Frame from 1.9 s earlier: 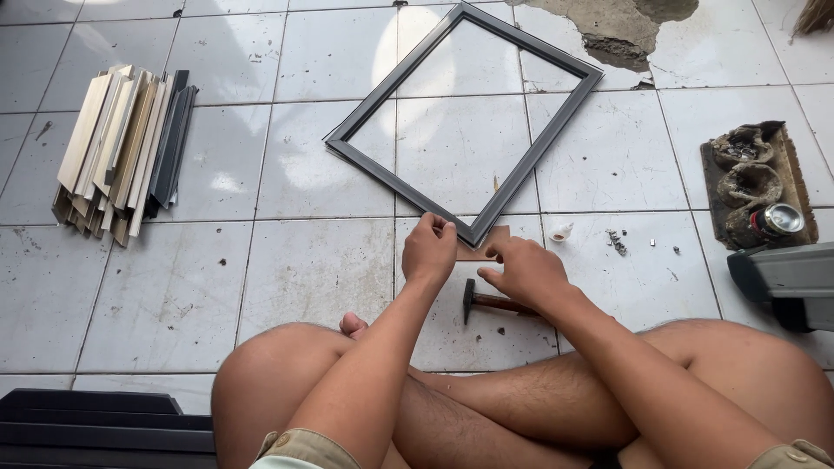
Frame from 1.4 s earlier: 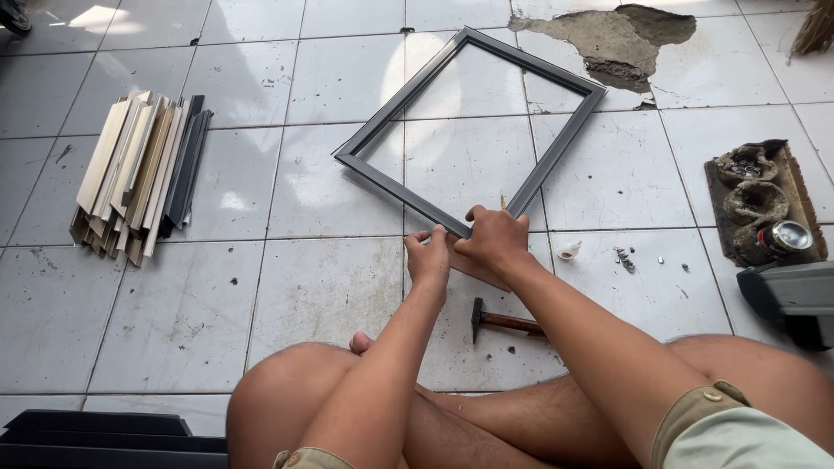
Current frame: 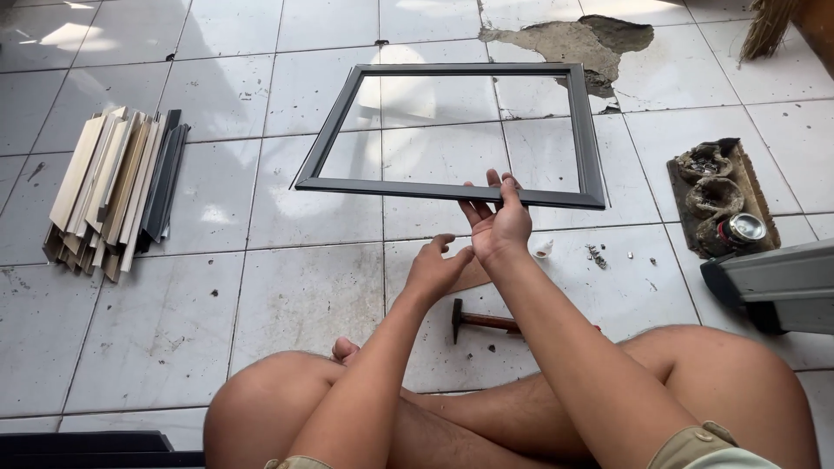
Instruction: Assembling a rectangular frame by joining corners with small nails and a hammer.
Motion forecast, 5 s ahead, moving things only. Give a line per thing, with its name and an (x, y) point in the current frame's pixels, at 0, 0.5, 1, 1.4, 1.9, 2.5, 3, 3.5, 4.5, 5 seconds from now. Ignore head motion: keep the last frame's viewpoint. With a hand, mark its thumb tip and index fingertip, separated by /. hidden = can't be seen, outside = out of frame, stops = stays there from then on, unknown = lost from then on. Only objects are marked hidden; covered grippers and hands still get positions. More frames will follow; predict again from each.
dark gray rectangular picture frame: (456, 133) (393, 153) (406, 152) (395, 136) (394, 136) (389, 141) (397, 148) (399, 149) (400, 149) (405, 154)
small brown rectangular board: (474, 272) (474, 272) (474, 272) (458, 270) (454, 260) (455, 269) stops
left hand: (473, 247)/(450, 239) (371, 185)/(368, 191) (423, 223)/(420, 225) (421, 216)/(417, 215) (417, 210)/(417, 211) (419, 225)/(414, 226) (421, 235)/(417, 236) (423, 234)/(423, 234) (438, 246)/(440, 250) (432, 283)/(432, 266)
right hand: (512, 182)/(508, 181) (426, 268)/(426, 249) (485, 236)/(477, 241) (480, 284)/(475, 249) (482, 259)/(472, 256) (492, 275)/(483, 258) (491, 242)/(503, 232) (481, 242)/(476, 244) (475, 248)/(469, 257) (475, 253)/(471, 267)

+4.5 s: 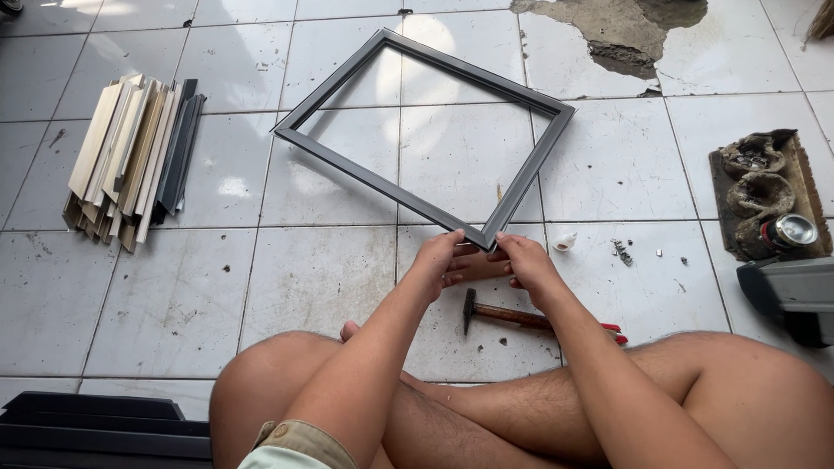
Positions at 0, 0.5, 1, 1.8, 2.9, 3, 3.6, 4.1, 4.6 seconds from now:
small metal nail: hidden hidden hidden hidden hidden hidden (491, 213) (478, 242) (479, 243)
left hand: (460, 234)/(462, 237) (453, 271)/(453, 253) (469, 297)/(459, 261) (485, 291)/(473, 259) stops
right hand: (499, 237)/(491, 246) (498, 242)/(493, 256) (499, 242)/(495, 257) (623, 162)/(619, 164) (630, 240)/(635, 241) (629, 239)/(634, 240) (499, 219)/(494, 209) (486, 243)/(475, 217) (485, 244)/(475, 218)

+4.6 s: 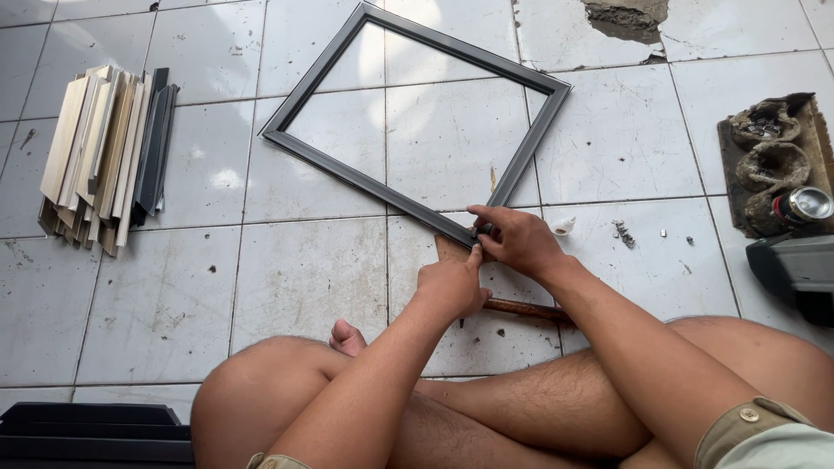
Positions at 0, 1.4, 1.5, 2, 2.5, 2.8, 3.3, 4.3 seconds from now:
small hammer with wooden handle: (519, 309) (519, 309) (519, 309) (519, 309) (504, 305) (536, 272) (519, 252) (521, 246)
left hand: (482, 289)/(473, 252) (483, 292)/(474, 252) (481, 293)/(474, 252) (482, 293)/(473, 252) (470, 287)/(475, 251) (455, 279)/(471, 251) (466, 285)/(472, 256) (468, 286)/(472, 256)
right hand: (483, 235)/(471, 208) (484, 237)/(480, 233) (483, 237)/(479, 233) (483, 235)/(482, 229) (504, 321)/(497, 304) (535, 296)/(535, 295) (493, 248)/(491, 232) (492, 240)/(490, 225)

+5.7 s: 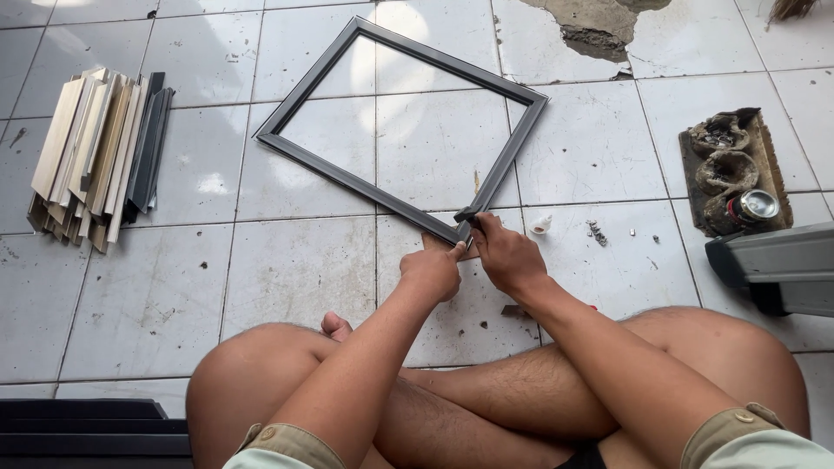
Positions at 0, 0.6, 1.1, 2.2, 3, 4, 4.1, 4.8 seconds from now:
small hammer with wooden handle: (500, 242) (517, 262) (512, 288) (507, 293) stops
small metal nail: hidden hidden hidden (612, 213) (590, 173) (457, 218) stops
left hand: (452, 275)/(456, 248) (456, 276)/(458, 246) (454, 274)/(457, 243) (458, 258)/(449, 221) (456, 264)/(448, 230) (457, 271)/(452, 234) stops
right hand: (476, 228)/(479, 225) (497, 270)/(508, 278) (475, 280)/(466, 260) (622, 221)/(618, 213) (576, 181)/(573, 176) (462, 218)/(458, 215) stops

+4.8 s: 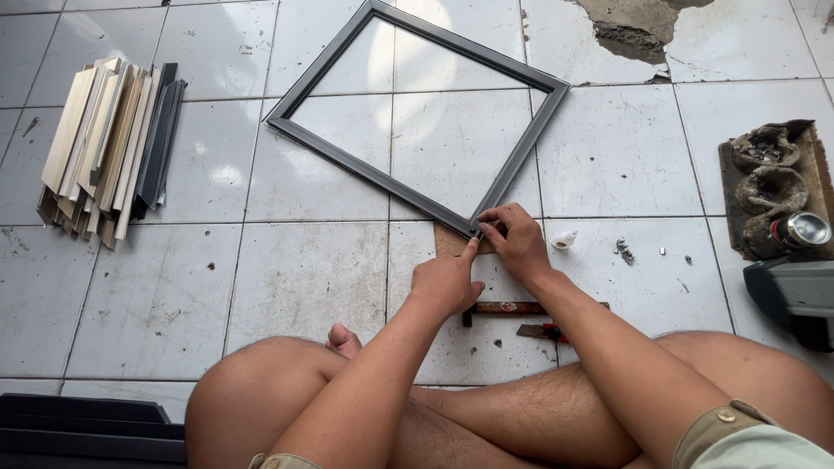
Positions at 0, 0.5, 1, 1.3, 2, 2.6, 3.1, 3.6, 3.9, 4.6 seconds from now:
small hammer with wooden handle: (524, 307) (521, 313) (522, 254) (523, 263) (517, 255) (521, 264) (521, 266) (522, 258) (522, 268) (523, 267)
small metal nail: (478, 228) (468, 242) (468, 242) hidden hidden hidden hidden hidden hidden hidden
left hand: (475, 284)/(471, 244) (460, 279)/(444, 245) (453, 281)/(449, 246) (456, 286)/(461, 251) stops
right hand: (483, 226)/(479, 219) (475, 323)/(481, 309) (509, 258)/(508, 238) (494, 255)/(484, 228) (489, 243)/(478, 211) (493, 249)/(478, 222) (493, 251)/(481, 224) (495, 246)/(486, 216) (496, 251)/(483, 226) (498, 248)/(489, 226)

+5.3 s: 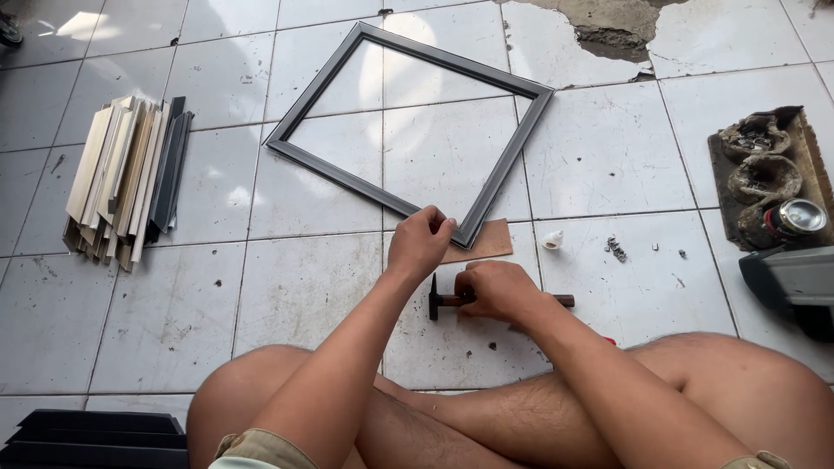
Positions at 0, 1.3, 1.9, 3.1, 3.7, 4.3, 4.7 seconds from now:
dark gray rectangular picture frame: (409, 128) (388, 132) (413, 133) (447, 121) (446, 123) (442, 124) (436, 129)
left hand: (449, 223)/(446, 233) (344, 238)/(336, 233) (331, 205)/(328, 201) (455, 264)/(436, 246) (461, 298)/(437, 255) stops
right hand: (465, 312)/(466, 297) (613, 186)/(535, 173) (505, 221)/(502, 226) (495, 210)/(491, 217) (490, 216)/(498, 210) (497, 214)/(503, 212) (527, 186)/(519, 183)

